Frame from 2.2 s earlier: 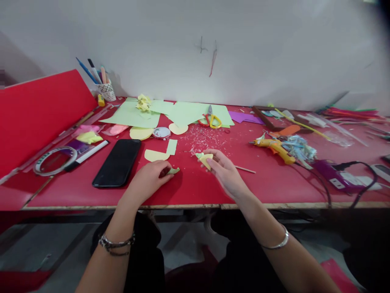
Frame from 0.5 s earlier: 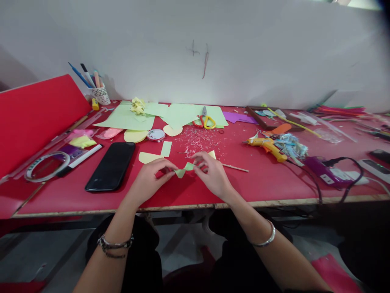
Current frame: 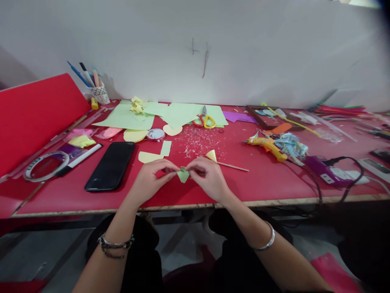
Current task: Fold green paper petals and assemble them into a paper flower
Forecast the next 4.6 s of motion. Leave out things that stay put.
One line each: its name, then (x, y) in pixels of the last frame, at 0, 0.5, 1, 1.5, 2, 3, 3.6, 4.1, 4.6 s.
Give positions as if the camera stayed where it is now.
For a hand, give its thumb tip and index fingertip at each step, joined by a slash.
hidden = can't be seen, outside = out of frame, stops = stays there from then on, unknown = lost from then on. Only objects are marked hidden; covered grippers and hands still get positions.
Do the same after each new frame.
folded green paper petal: (183, 176) (181, 170) (179, 169) (179, 173) (175, 176) (182, 176) (176, 167) (180, 172) (181, 172)
folded green paper petal: (184, 169) (187, 164) (190, 162) (190, 162) (190, 162) (189, 167) (190, 164) (191, 190) (189, 178)
left hand: (177, 172)/(179, 172) (173, 166)/(174, 165) (172, 164)/(171, 164) (173, 166)/(171, 167) (174, 178)/(177, 167) (177, 180)/(176, 176) (174, 169)/(170, 170) (174, 171)/(175, 170) (175, 171)/(177, 170)
right hand: (192, 171)/(185, 171) (196, 166)/(187, 165) (212, 159)/(208, 155) (215, 159)/(211, 153) (207, 161)/(204, 151) (196, 166)/(191, 167) (194, 163)/(195, 164) (190, 180)/(186, 174) (193, 179)/(188, 180)

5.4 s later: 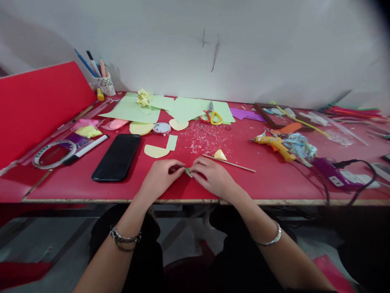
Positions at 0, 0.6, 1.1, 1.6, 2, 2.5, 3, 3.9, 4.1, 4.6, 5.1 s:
folded green paper petal: (190, 173) (194, 172) (194, 172) (194, 171) (195, 171) (194, 170) (194, 166) (194, 149) stops
right hand: (191, 173)/(190, 175) (193, 174)/(190, 165) (192, 173)/(192, 173) (191, 174)/(192, 172) (193, 174)/(191, 169) (194, 173)/(191, 162) (200, 169)/(193, 164) (195, 140)/(191, 140) (191, 143)/(186, 141) (193, 141)/(189, 141) (183, 135)/(183, 139)

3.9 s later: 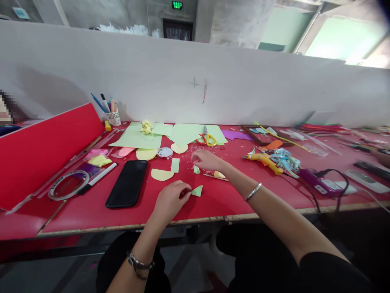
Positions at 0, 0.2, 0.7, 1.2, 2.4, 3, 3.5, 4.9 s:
roll of white tape: (69, 185) (69, 185) (69, 185) (69, 185) (74, 157) (178, 172) (185, 178) (194, 185)
left hand: (189, 192)/(192, 192) (189, 192)/(191, 192) (190, 193)/(192, 192) (189, 194)/(192, 193) (190, 197)/(193, 187) (185, 189)/(182, 181) (195, 192)/(194, 192) (194, 191)/(201, 185)
right hand: (196, 162)/(193, 162) (192, 165)/(188, 163) (195, 163)/(191, 162) (185, 158)/(185, 161) (81, 163)/(78, 163) (197, 173)/(189, 167) (201, 185)/(191, 172) (199, 184)/(190, 184)

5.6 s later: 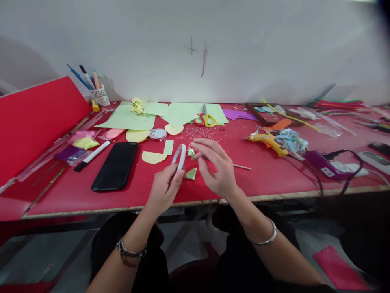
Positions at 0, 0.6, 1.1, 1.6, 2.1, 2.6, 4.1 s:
roll of white tape: (179, 161) (178, 161) (178, 160) (177, 161) (181, 162) (185, 163) (152, 162)
left hand: (183, 170)/(183, 181) (184, 173)/(187, 177) (186, 173)/(187, 178) (182, 173)/(184, 176) (181, 172)/(185, 176) (183, 173)/(187, 178) (186, 190)/(188, 177)
right hand: (200, 160)/(188, 149) (187, 169)/(180, 163) (190, 166)/(185, 165) (187, 174)/(183, 177) (187, 175)/(177, 174) (190, 174)/(183, 176) (204, 166)/(202, 166)

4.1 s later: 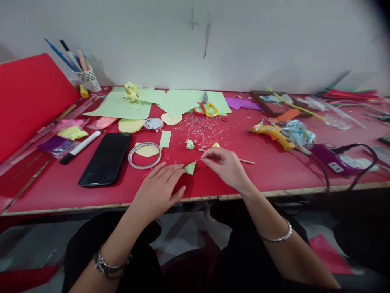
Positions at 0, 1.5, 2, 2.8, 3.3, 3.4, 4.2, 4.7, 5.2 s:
folded green paper petal: (190, 168) (193, 169) (194, 170) (194, 169) (196, 166) (196, 166) (193, 156) (188, 156) (188, 158)
left hand: (183, 186)/(186, 171) (184, 186)/(190, 179) (186, 188)/(190, 174) (189, 188)/(191, 175) (189, 174)/(189, 175) (190, 173)/(190, 174) (189, 166)/(193, 169) (190, 169)/(194, 168) (191, 171)/(195, 172)
right hand: (203, 159)/(201, 159) (198, 169)/(191, 165) (197, 170)/(189, 170) (197, 168)/(194, 164) (196, 165)/(196, 161) (196, 165)/(196, 160) (198, 164)/(191, 165) (198, 167)/(193, 170) (201, 169)/(196, 174)

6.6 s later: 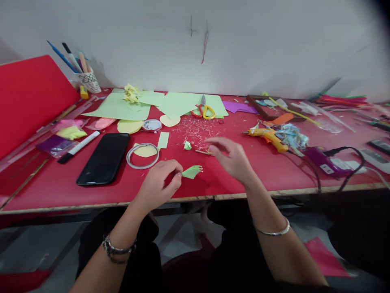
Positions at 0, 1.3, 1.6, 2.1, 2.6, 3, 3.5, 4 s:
folded green paper petal: (192, 172) (179, 164) (180, 164) (180, 164) (180, 165) (181, 166) (177, 165) (172, 161)
left hand: (178, 172)/(181, 177) (183, 165)/(181, 170) (181, 164)/(180, 168) (184, 167)/(183, 170) (186, 168)/(185, 170) (186, 170)/(188, 166) (181, 166)/(184, 162) (176, 161)/(179, 158)
right hand: (212, 148)/(205, 144) (187, 168)/(185, 168) (188, 170)/(183, 167) (186, 172)/(186, 170) (187, 170)/(187, 171) (190, 169)/(189, 173) (195, 161)/(193, 167) (185, 145)/(185, 143)

